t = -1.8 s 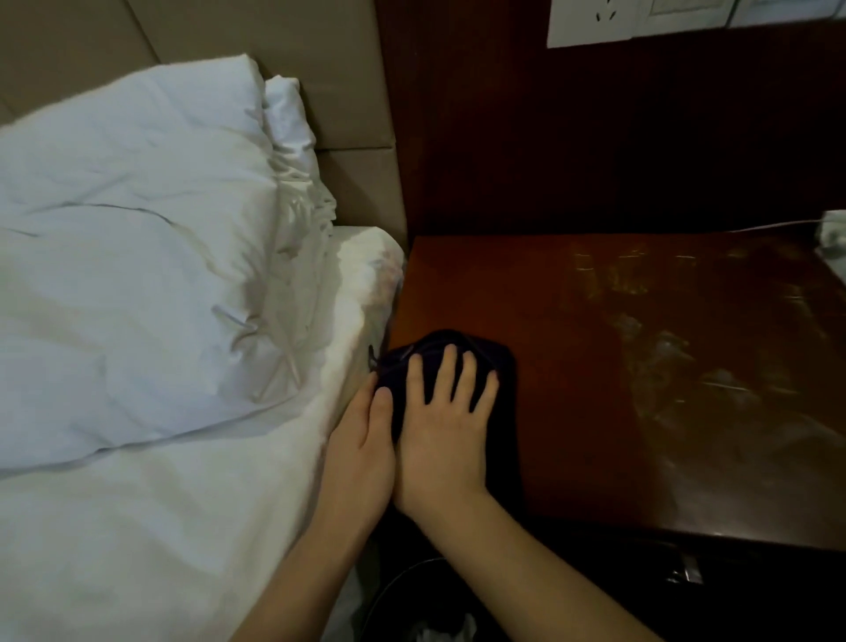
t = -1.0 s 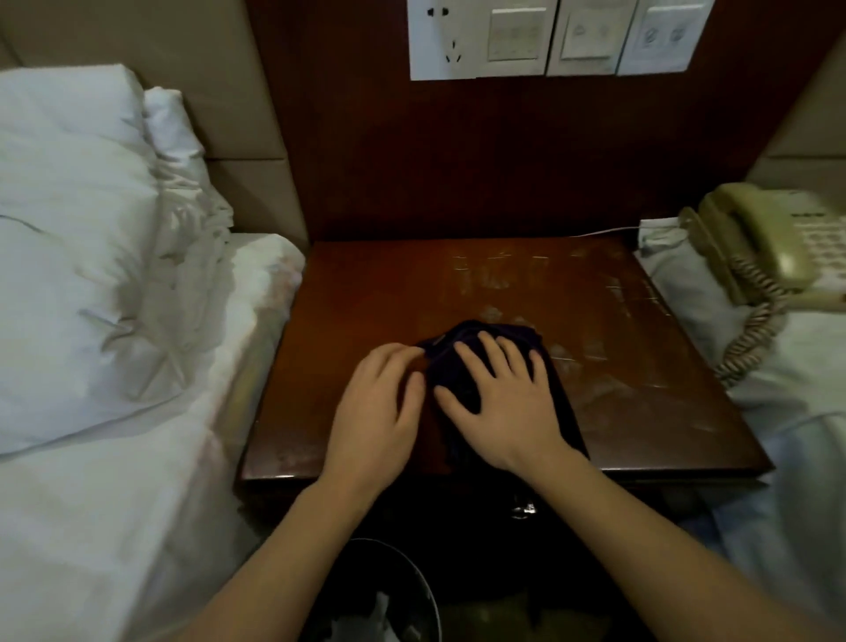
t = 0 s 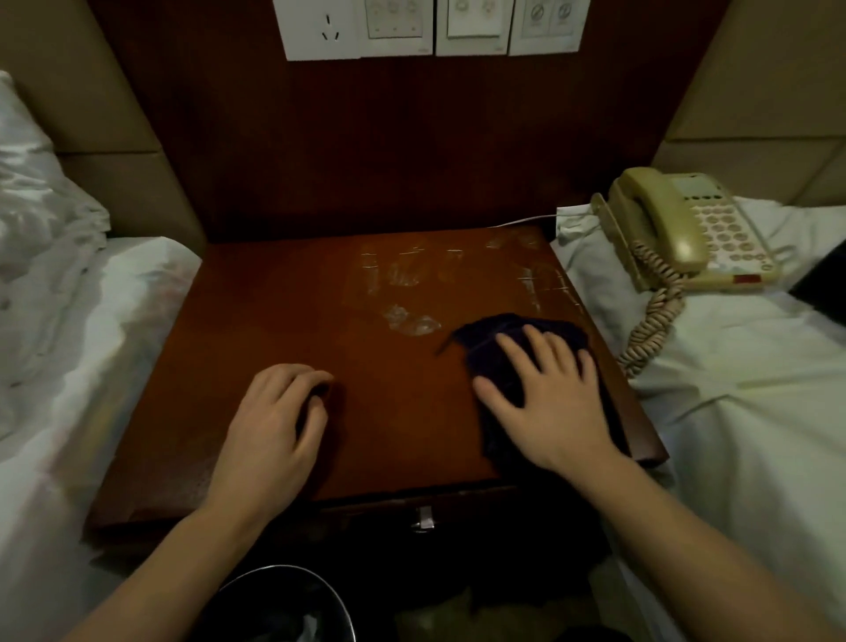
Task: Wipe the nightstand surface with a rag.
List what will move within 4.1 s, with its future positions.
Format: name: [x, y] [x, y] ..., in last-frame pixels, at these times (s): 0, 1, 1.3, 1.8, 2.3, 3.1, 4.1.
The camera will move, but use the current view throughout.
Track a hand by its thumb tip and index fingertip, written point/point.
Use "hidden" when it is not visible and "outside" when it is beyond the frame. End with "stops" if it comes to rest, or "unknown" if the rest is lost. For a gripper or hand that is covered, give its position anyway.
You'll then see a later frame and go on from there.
dark navy rag: [539, 387] [453, 377] [415, 283] [375, 273] [457, 266] [494, 304] [533, 273]
left hand: [316, 400]/[328, 382] [328, 373]/[324, 346] [325, 383]/[322, 356] [329, 384]/[325, 359] [334, 377]/[326, 354] [349, 362]/[333, 353] [460, 354]/[454, 331]
right hand: [481, 380]/[501, 332] [388, 388]/[403, 354] [362, 276]/[377, 247] [323, 261]/[344, 234] [403, 249]/[427, 226] [442, 293]/[461, 261] [532, 252]/[547, 238]

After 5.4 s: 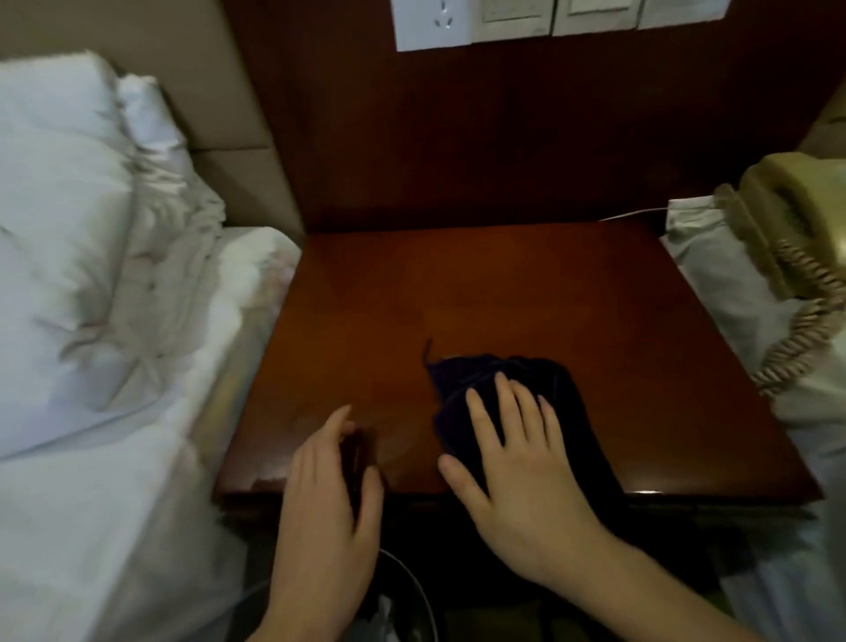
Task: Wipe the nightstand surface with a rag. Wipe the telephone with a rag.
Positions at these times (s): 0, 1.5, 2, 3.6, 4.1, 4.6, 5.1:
dark navy rag: [522, 424] [320, 458] [461, 452] [684, 410] [710, 425] stops
beige telephone base with keypad: [787, 238] [787, 238] [787, 238] [787, 238] [787, 238] outside outside
beige telephone handset: [806, 212] [806, 212] [806, 212] [806, 212] [806, 212] [802, 216] [789, 178]
left hand: [375, 460]/[354, 396] [294, 436]/[315, 429] [433, 419]/[444, 393] unknown
right hand: [440, 450]/[465, 378] [297, 448]/[315, 386] [471, 432]/[456, 381] [666, 396]/[662, 349] outside outside outside

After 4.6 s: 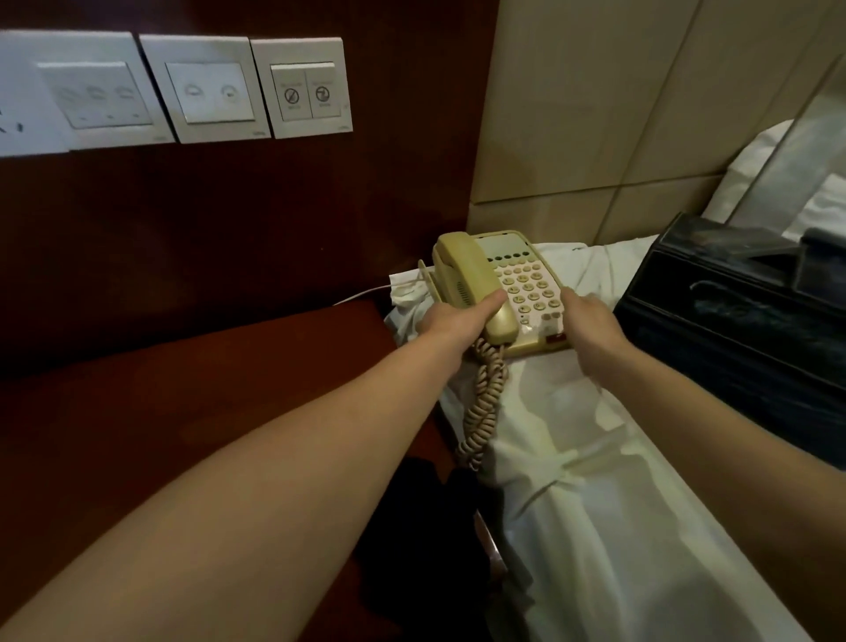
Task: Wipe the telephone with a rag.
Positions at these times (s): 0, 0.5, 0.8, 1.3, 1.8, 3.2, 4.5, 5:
dark navy rag: [423, 540] [423, 540] [423, 540] [423, 540] [423, 540] [396, 523] outside outside
beige telephone base with keypad: [509, 294] [481, 279] [351, 296] outside outside outside stops
beige telephone handset: [475, 285] [439, 264] [294, 278] outside outside outside outside outside
left hand: [514, 283]/[462, 308] [452, 278]/[426, 293] [300, 294]/[289, 321] outside outside outside outside outside
right hand: [568, 288]/[556, 306] [551, 321]/[530, 303] [438, 335]/[409, 314] [116, 446]/[126, 419] [120, 490]/[139, 458] [398, 535]/[421, 473] outside outside

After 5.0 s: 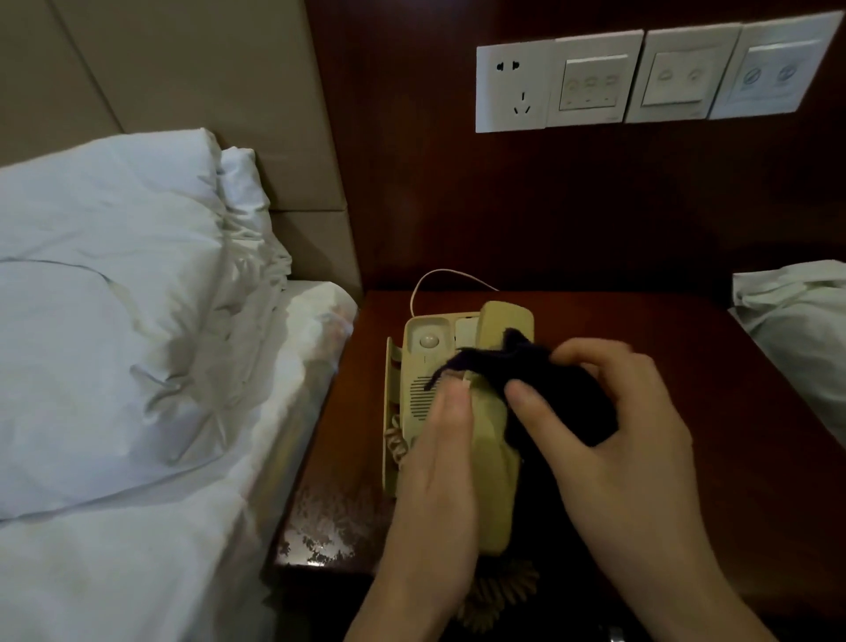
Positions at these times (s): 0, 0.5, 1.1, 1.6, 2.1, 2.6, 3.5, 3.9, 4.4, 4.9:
dark navy rag: [555, 417] [503, 436] [531, 403] [559, 398] [515, 433] [550, 408] [529, 430] [533, 438] [549, 444] [600, 484]
beige telephone handset: [494, 430] [493, 467] [486, 466] [496, 477] [490, 511] [497, 489] [461, 506] [463, 513] [488, 477] [527, 497]
left hand: [481, 405]/[497, 386] [436, 423]/[483, 393] [427, 420]/[532, 438] [457, 429]/[520, 473] [480, 451]/[521, 467] [488, 445]/[517, 460] [467, 423]/[496, 491] [472, 432]/[496, 495] [506, 474]/[517, 480] [553, 526]/[510, 524]
right hand: [509, 397]/[543, 353] [488, 447]/[473, 386] [514, 390]/[510, 327] [537, 371]/[542, 315] [494, 416]/[481, 361] [534, 372]/[520, 333] [527, 371]/[513, 339] [522, 382]/[516, 333] [536, 377]/[519, 343] [530, 419]/[530, 417]

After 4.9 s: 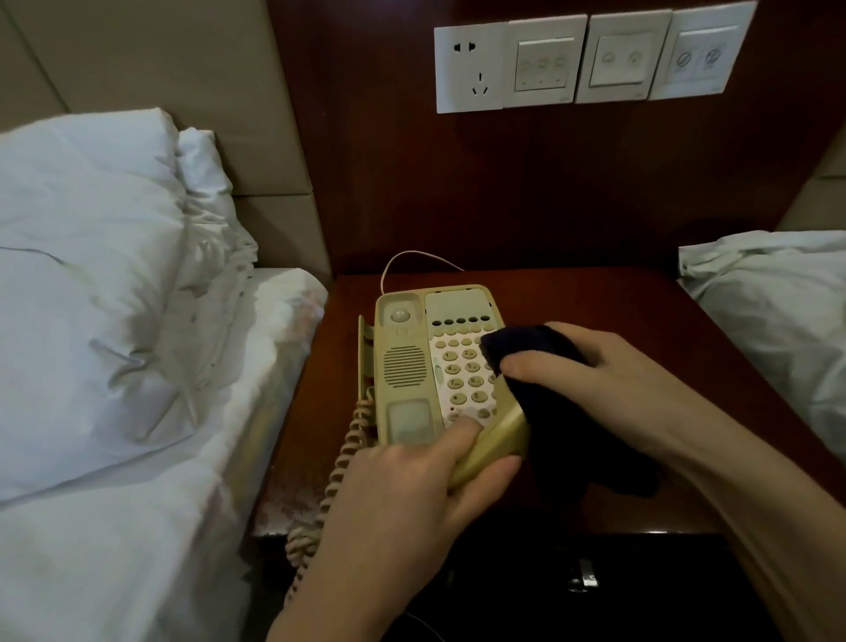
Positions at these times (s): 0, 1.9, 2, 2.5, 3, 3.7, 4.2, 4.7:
dark navy rag: [562, 410] [440, 445] [437, 448] [436, 479] [448, 469] [444, 466] [370, 463] [389, 489]
beige telephone handset: [497, 434] [393, 365] [388, 380] [392, 393] [384, 391] [365, 396] [359, 383] [353, 372]
left hand: [521, 453]/[483, 464] [390, 364]/[422, 351] [371, 362]/[409, 353] [385, 357]/[412, 344] [373, 365]/[426, 349] [383, 404]/[436, 368] unknown
right hand: [496, 359]/[498, 362] [432, 410]/[404, 426] [427, 424]/[400, 442] [430, 435]/[401, 412] [421, 447]/[426, 467] [452, 386]/[458, 374] [349, 462]/[327, 388] [376, 498]/[359, 448]

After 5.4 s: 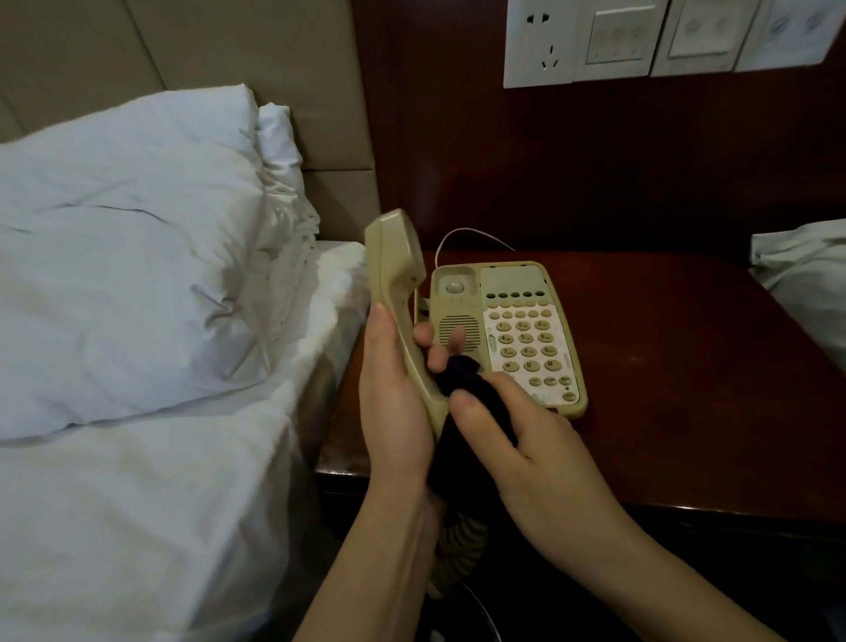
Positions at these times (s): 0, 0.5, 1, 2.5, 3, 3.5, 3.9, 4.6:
dark navy rag: [465, 437] [499, 434] [574, 398] [580, 419] [511, 352] [464, 305] [449, 301] [470, 296]
beige telephone base with keypad: [502, 339] [502, 339] [502, 339] [496, 324] [483, 328] [447, 311] [450, 316] [485, 338]
beige telephone handset: [400, 331] [443, 341] [366, 376] [371, 354] stops
left hand: [395, 304]/[433, 342] [416, 299]/[463, 347] [370, 317]/[342, 283] [461, 342]/[404, 311] [460, 336]/[405, 299] [422, 343]/[421, 314] [427, 336]/[428, 321] [467, 344]/[439, 318]
right hand: [453, 391]/[440, 392] [473, 375]/[451, 369] [568, 339]/[542, 347] [562, 360]/[544, 371] unknown

